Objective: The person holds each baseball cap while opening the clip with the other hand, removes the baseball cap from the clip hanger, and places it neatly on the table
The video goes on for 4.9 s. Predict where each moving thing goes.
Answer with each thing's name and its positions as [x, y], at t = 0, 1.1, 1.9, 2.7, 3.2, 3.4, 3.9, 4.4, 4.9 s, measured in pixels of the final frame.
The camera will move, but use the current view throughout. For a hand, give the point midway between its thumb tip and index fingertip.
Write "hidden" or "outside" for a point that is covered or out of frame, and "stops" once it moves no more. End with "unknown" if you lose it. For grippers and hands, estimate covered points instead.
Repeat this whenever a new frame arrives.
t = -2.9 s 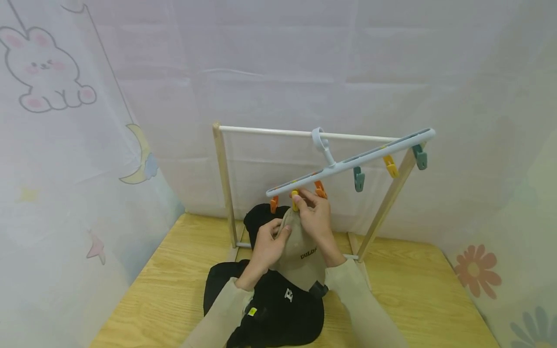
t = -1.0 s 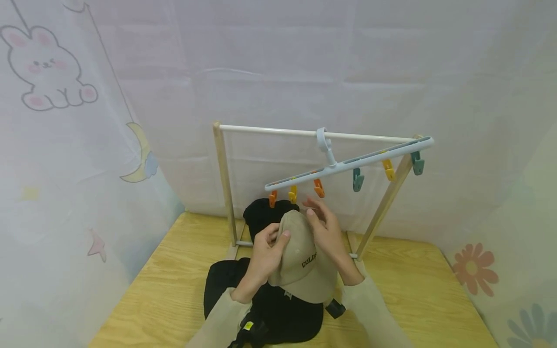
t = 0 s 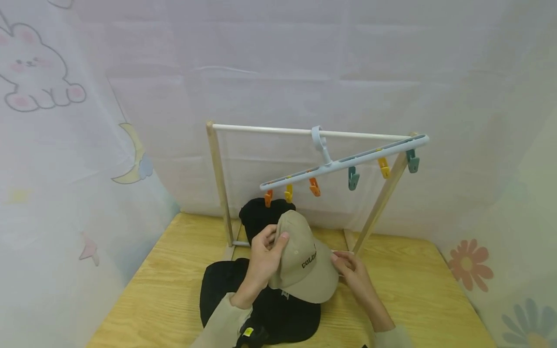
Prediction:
beige baseball cap: [303, 258] [309, 266] [310, 276] [305, 285] [301, 291] [300, 293] [300, 297] stops
left hand: [294, 232] [296, 245] [292, 258] [286, 267] [284, 274] [284, 277] [283, 281] [281, 291] [278, 292]
right hand: [339, 256] [344, 266] [347, 272] [340, 280] [334, 284] [333, 284] stops

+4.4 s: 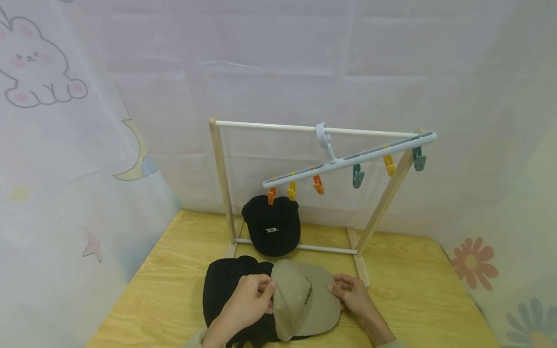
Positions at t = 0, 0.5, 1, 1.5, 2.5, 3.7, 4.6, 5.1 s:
left hand: [284, 290] [282, 290] [281, 288] [279, 281] [266, 253] [257, 223] [263, 206] [264, 200]
right hand: [334, 284] [334, 286] [334, 292] [336, 292] [322, 263] [298, 232] [288, 212] [281, 207]

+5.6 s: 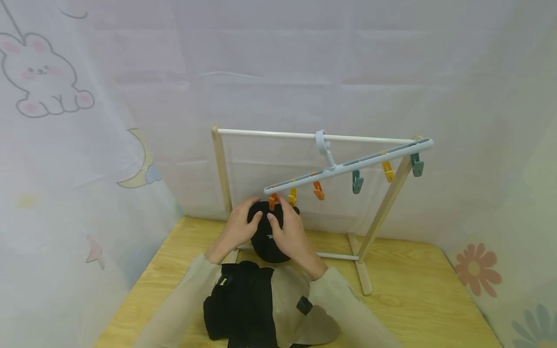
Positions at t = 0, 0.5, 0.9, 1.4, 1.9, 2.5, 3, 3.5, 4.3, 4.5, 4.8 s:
right hand: [279, 204] [277, 200] [277, 202] [277, 202] [276, 200] [276, 196] [274, 191] [269, 191] [270, 191] [271, 192] [276, 196]

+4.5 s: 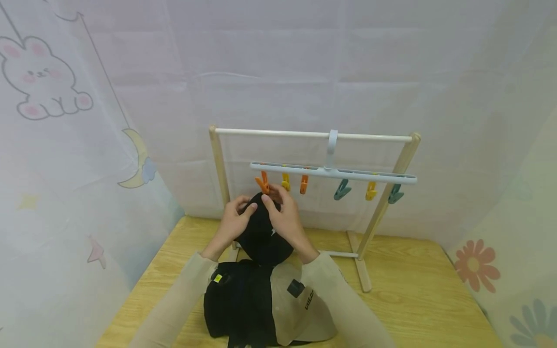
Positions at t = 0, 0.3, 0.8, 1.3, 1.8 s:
right hand: [270, 190] [275, 195] [297, 215] [302, 236] unknown

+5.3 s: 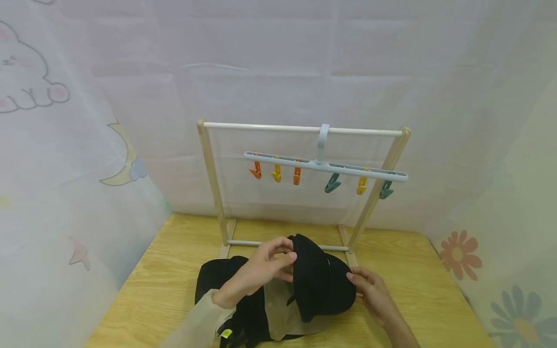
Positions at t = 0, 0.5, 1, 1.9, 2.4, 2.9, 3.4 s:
black baseball cap with white logo: [319, 278] [315, 284] [314, 288] [316, 294] [317, 296] [318, 298] hidden
left hand: [303, 256] [299, 261] [296, 266] [297, 281] [298, 283] [298, 286] unknown
right hand: [352, 276] [348, 282] [348, 285] [350, 290] [350, 292] [351, 295] unknown

